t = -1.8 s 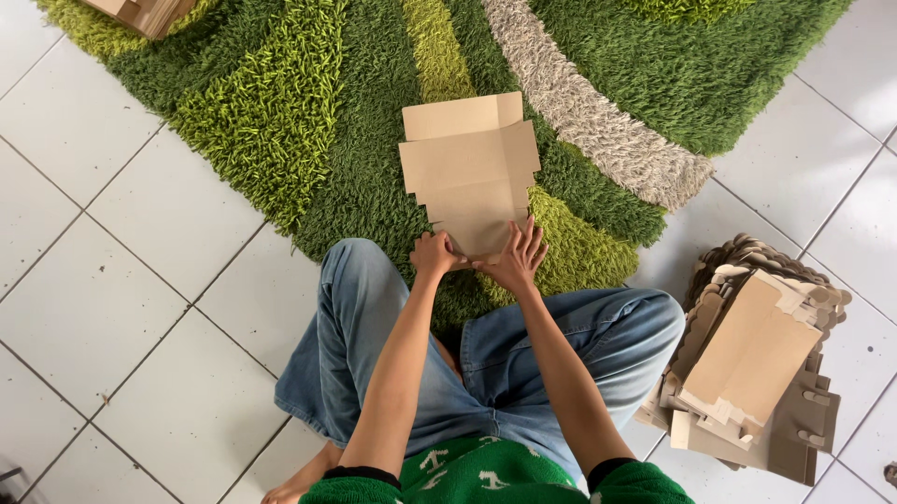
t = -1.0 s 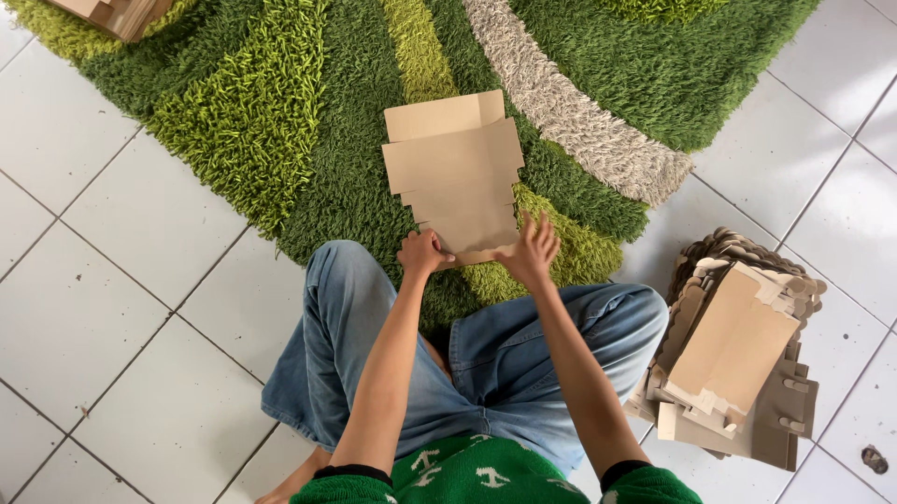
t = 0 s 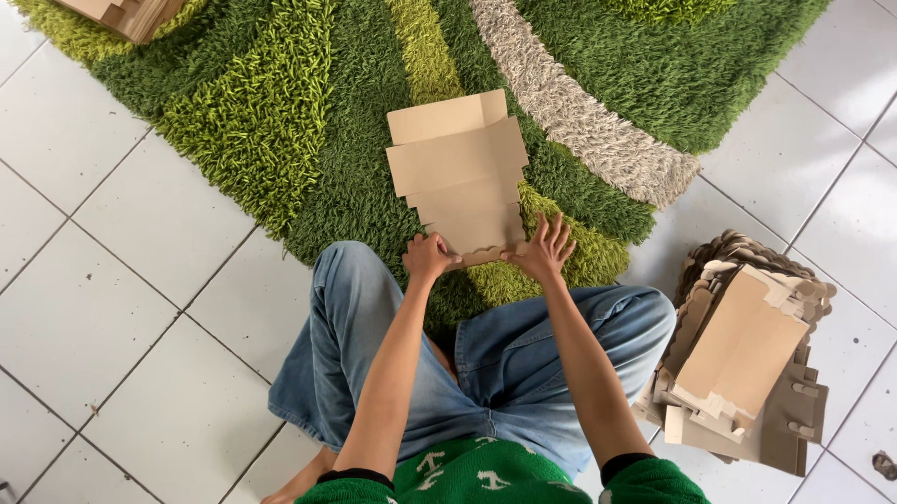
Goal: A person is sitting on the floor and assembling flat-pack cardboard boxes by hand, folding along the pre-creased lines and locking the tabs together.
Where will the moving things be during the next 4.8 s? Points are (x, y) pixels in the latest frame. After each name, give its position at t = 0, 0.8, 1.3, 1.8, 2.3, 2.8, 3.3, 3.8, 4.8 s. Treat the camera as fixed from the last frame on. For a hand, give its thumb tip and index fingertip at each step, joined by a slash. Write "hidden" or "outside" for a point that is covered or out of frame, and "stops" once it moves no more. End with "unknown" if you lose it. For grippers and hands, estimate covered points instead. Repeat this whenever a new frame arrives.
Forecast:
flat brown cardboard box blank: (458, 172) (465, 181) (461, 188) (429, 189) (432, 203) stops
left hand: (456, 256)/(443, 253) (445, 238)/(430, 229) (444, 226)/(448, 242) (422, 230)/(417, 229) (430, 238)/(425, 244) (432, 241)/(430, 247) (477, 275)/(473, 285) (508, 244)/(497, 243) (499, 236)/(497, 241)
right hand: (500, 257)/(541, 211) (511, 264)/(506, 276) (514, 267)/(521, 264) (516, 260)/(524, 233) (508, 274)/(507, 260) (514, 258)/(512, 256) (514, 248)/(521, 244) stops

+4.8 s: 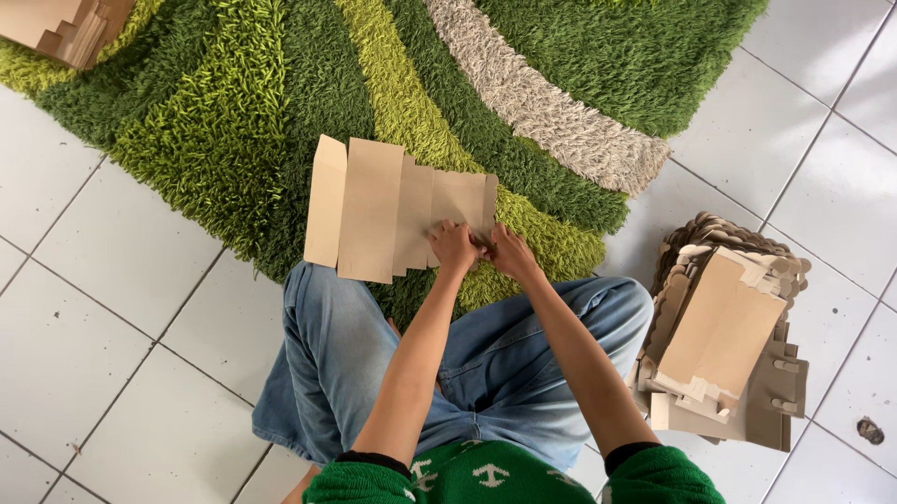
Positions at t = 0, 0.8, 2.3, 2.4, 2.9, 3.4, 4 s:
left hand: (471, 239)/(469, 245) (474, 238)/(470, 245) (456, 264)/(453, 264) (458, 262)/(455, 263) (461, 255)/(451, 253) (449, 244)/(439, 239) (442, 242)/(437, 240)
right hand: (489, 255)/(496, 240) (489, 258)/(496, 240) (484, 267)/(483, 264) (482, 271)/(481, 262) (480, 260)/(483, 258) (448, 254)/(486, 218) (452, 252)/(482, 209)

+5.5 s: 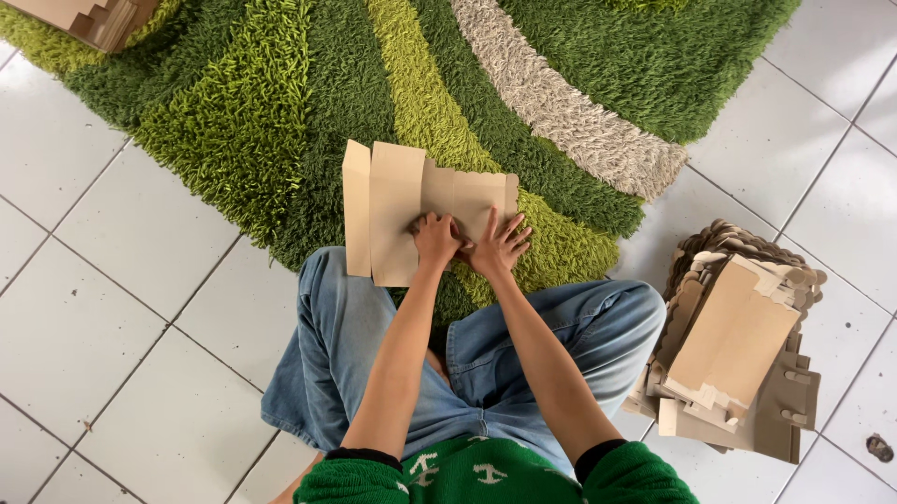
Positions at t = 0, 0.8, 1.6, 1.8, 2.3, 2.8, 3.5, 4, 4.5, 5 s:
flat brown cardboard box blank: (428, 211) (427, 211) (427, 214) (428, 213) (447, 219) (461, 227) stops
left hand: (458, 235)/(451, 234) (469, 240)/(453, 234) (441, 274)/(439, 245) (438, 262)/(432, 236) (452, 279)/(457, 269) (470, 279)/(464, 279) (465, 274)/(460, 278) (468, 286)/(465, 263) (459, 261)/(441, 246) (440, 246)/(436, 246)
right hand: (470, 248)/(498, 208) (489, 254)/(510, 210) (520, 251)/(514, 228) (480, 252)/(474, 234) (498, 263)/(491, 261) (494, 276)/(501, 272) (496, 274)/(495, 278) (482, 271)/(483, 271) (480, 260)/(496, 258) (483, 245)/(490, 244)

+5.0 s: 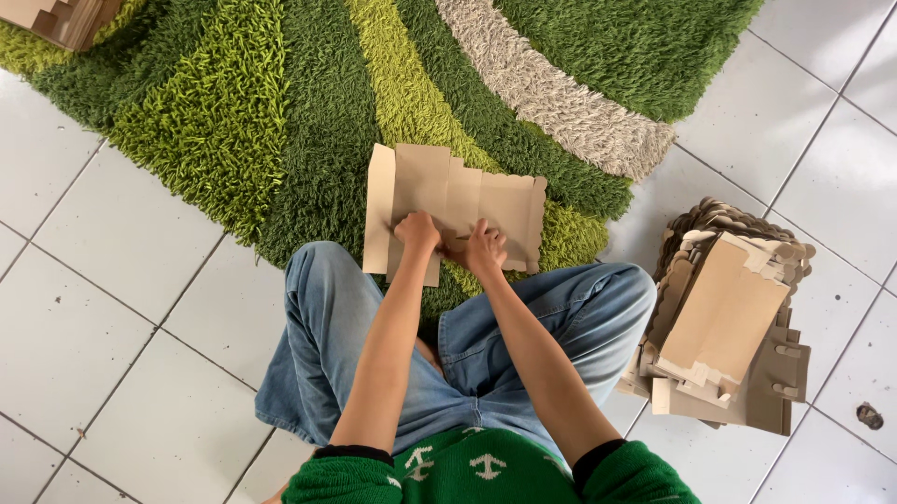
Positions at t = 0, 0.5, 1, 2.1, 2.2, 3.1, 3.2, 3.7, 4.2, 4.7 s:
flat brown cardboard box blank: (451, 213) (452, 213) (451, 212) (454, 214) (454, 213) (453, 213) (452, 213) (453, 213) (457, 208) (469, 205)
left hand: (430, 237)/(426, 237) (433, 238)/(425, 232) (438, 240)/(424, 231) (432, 241)/(427, 232) (434, 241)/(428, 233) (438, 244)/(430, 235) (440, 246)/(429, 236) (447, 246)/(430, 237) (451, 250)/(451, 240) (459, 275)/(467, 248)
right hand: (473, 234)/(480, 232) (455, 250)/(474, 236) (471, 251)/(484, 240) (479, 249)/(477, 229) (482, 250)/(479, 228) (483, 245)/(479, 225) (477, 251)/(480, 224) (474, 251)/(480, 225) (478, 247)/(467, 245) (502, 252)/(484, 249)

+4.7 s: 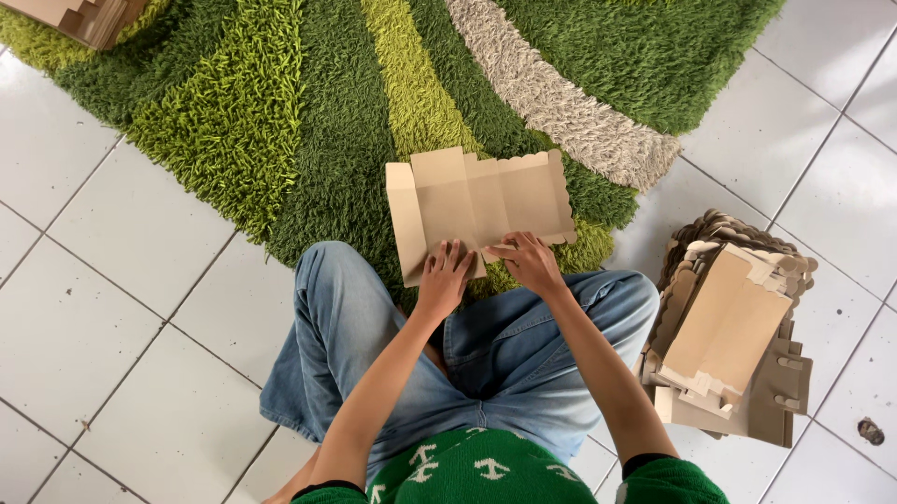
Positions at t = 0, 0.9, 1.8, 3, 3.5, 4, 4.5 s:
left hand: (464, 277)/(473, 250) (441, 254)/(432, 244) (427, 245)/(412, 228) stops
right hand: (507, 255)/(490, 252) (478, 248)/(482, 248) (433, 249)/(463, 203) (435, 259)/(470, 200) (449, 256)/(470, 196) (449, 255)/(474, 196) (435, 252)/(458, 202)

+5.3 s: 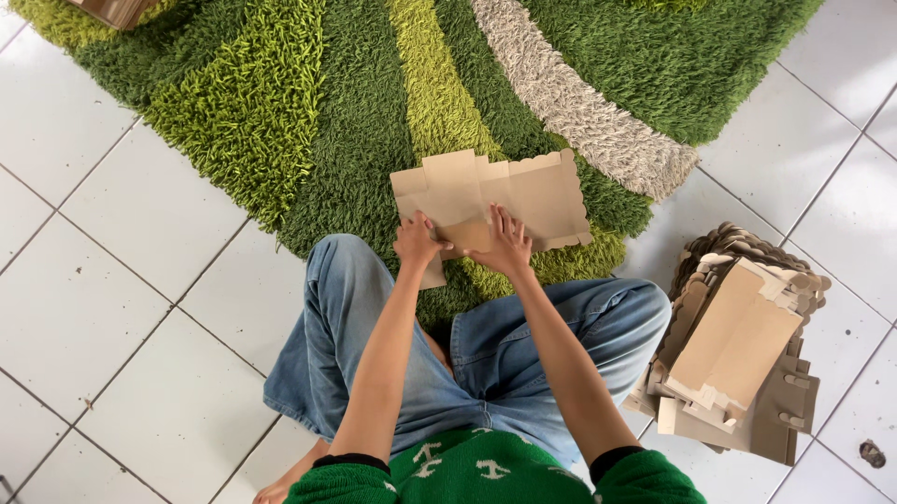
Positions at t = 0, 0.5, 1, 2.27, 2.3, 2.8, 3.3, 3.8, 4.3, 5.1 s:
flat brown cardboard box blank: (488, 207) (489, 206) (490, 206) (520, 224) stops
left hand: (448, 243)/(428, 227) (446, 244)/(427, 227) (448, 244)/(428, 229) (440, 263)/(430, 231) (440, 263)/(430, 231) (455, 258)/(445, 233) (448, 251)/(429, 227) (440, 249)/(430, 227) (449, 253)/(429, 227) (432, 247)/(428, 226)
right hand: (466, 257)/(491, 204) (457, 255)/(482, 201) (483, 251)/(499, 203) (477, 279)/(470, 265) (475, 278)/(469, 266) (471, 264)/(477, 255) (463, 262)/(473, 248) (470, 256)/(470, 241) (471, 262)/(473, 247) (468, 260)/(468, 238)

